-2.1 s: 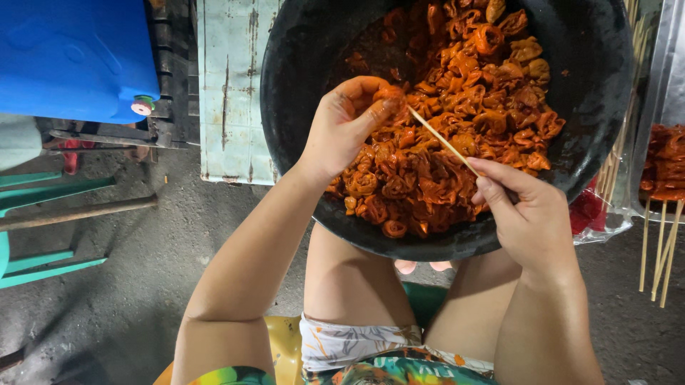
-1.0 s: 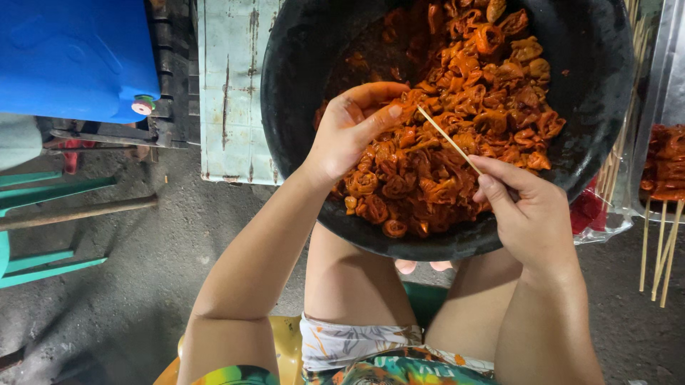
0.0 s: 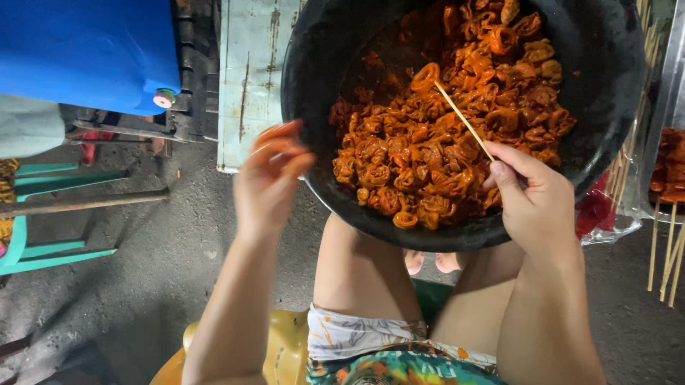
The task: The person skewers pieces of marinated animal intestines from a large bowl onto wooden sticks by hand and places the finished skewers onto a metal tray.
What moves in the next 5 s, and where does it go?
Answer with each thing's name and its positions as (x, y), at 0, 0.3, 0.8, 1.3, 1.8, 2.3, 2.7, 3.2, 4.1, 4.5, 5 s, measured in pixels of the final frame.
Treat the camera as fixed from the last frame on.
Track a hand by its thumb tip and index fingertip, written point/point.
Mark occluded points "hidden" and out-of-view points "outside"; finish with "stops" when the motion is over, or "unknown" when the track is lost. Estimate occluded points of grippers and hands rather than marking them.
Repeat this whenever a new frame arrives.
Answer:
wooden skewer: (469, 126) (457, 131) (455, 139) (454, 151) (438, 140) (516, 86) (543, 91) (480, 111) (455, 143) (460, 135) (458, 128)
orange marinated intestine piece: (425, 78) (412, 87) (406, 86) (407, 106) (416, 109) (529, 103) (552, 110) (494, 123) (458, 142) (464, 139) (466, 136)
orange marinated intestine piece: hidden hidden hidden hidden hidden hidden hidden (390, 73) (401, 88) (411, 77) (404, 69)
left hand: (303, 163)/(298, 156) (269, 185)/(262, 171) (387, 87)/(393, 75) (395, 100)/(402, 94) (407, 110)/(419, 105) (434, 59)/(439, 45) (404, 64)/(406, 57) (386, 70)/(394, 54) (401, 84)/(404, 61) (400, 75)/(402, 60) (386, 63)/(390, 44)
right hand: (492, 165)/(489, 145) (484, 169)/(479, 148) (487, 177)/(481, 156) (481, 181)/(473, 161) (473, 179)/(467, 165) (539, 161)/(534, 153) (562, 164)/(559, 156) (521, 172)/(515, 163) (492, 183)/(486, 169) (497, 178)/(494, 165) (499, 177)/(495, 164)

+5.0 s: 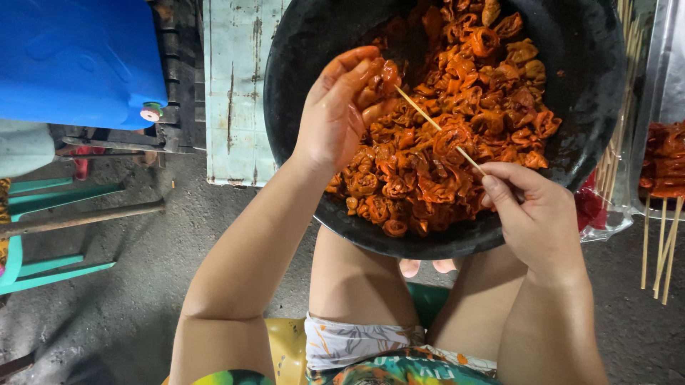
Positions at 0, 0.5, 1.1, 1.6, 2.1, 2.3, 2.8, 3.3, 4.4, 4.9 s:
wooden skewer: (443, 133) (439, 137) (439, 145) (439, 142) (430, 136) (423, 141) (489, 107) (489, 111) (447, 134) (448, 132)
orange marinated intestine piece: (452, 140) (448, 146) (443, 148) (445, 146) (440, 145) (435, 151) (499, 119) (501, 124) (458, 141) (458, 140)
orange marinated intestine piece: (384, 78) (375, 87) (383, 95) (390, 91) (419, 120) (421, 132) (489, 95) (488, 103) (441, 124) (440, 122)
orange marinated intestine piece: hidden hidden hidden hidden hidden hidden hidden (396, 62) (384, 80) (384, 84)
left hand: (365, 73)/(369, 54) (368, 80)/(370, 54) (386, 101)/(387, 66) (372, 80)/(377, 72) (411, 120)/(420, 103) (420, 128)/(425, 115) (390, 83)/(395, 68) (395, 59)/(403, 50) (369, 77)/(379, 63) (371, 81)/(377, 71)
right hand: (487, 180)/(482, 167) (485, 184)/(480, 171) (479, 185)/(475, 170) (480, 184)/(474, 171) (473, 184)/(467, 172) (467, 185)/(461, 173) (519, 167)/(517, 155) (527, 171)/(525, 161) (493, 181)/(490, 165) (492, 180)/(489, 165)

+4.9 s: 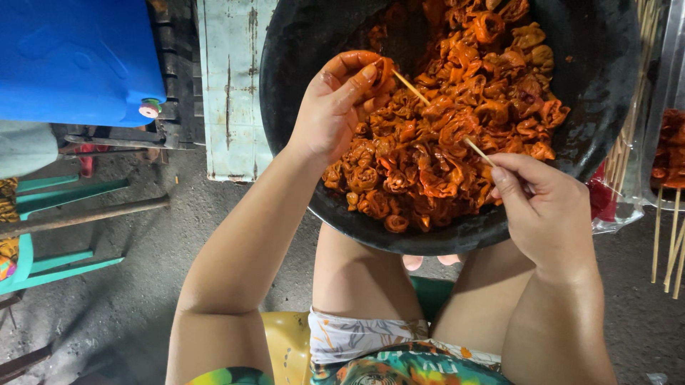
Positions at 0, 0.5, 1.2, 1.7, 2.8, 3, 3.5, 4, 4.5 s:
wooden skewer: (448, 122) (445, 126) (446, 126) (442, 130) (475, 106) (470, 107) (470, 107) (471, 110) (452, 125)
orange marinated intestine piece: (459, 129) (453, 130) (452, 130) (449, 135) (487, 119) (482, 120) (483, 121) (484, 123) (462, 132)
orange marinated intestine piece: (441, 111) (436, 114) (435, 114) (434, 120) (475, 101) (470, 102) (469, 103) (471, 107) (446, 117)
orange marinated intestine piece: (382, 73) (384, 81) (389, 74) (414, 103) (463, 86) (458, 87) (457, 88) (458, 92) (432, 105)
orange marinated intestine piece: hidden hidden hidden hidden hidden hidden hidden (380, 40) (395, 66)
left hand: (368, 69)/(375, 59) (386, 81)/(393, 67) (371, 73)/(372, 61) (403, 103)/(415, 86) (371, 58)/(382, 31) (366, 85)/(376, 64) (391, 91)/(383, 78) (379, 47)/(380, 35) (384, 63)/(399, 42)
right hand: (494, 171)/(491, 155) (490, 170)/(486, 157) (489, 172)/(484, 158) (487, 174)/(482, 159) (515, 165)/(513, 154) (514, 166)/(512, 154) (514, 167)/(511, 155) (517, 169)/(512, 156) (500, 173)/(497, 158)

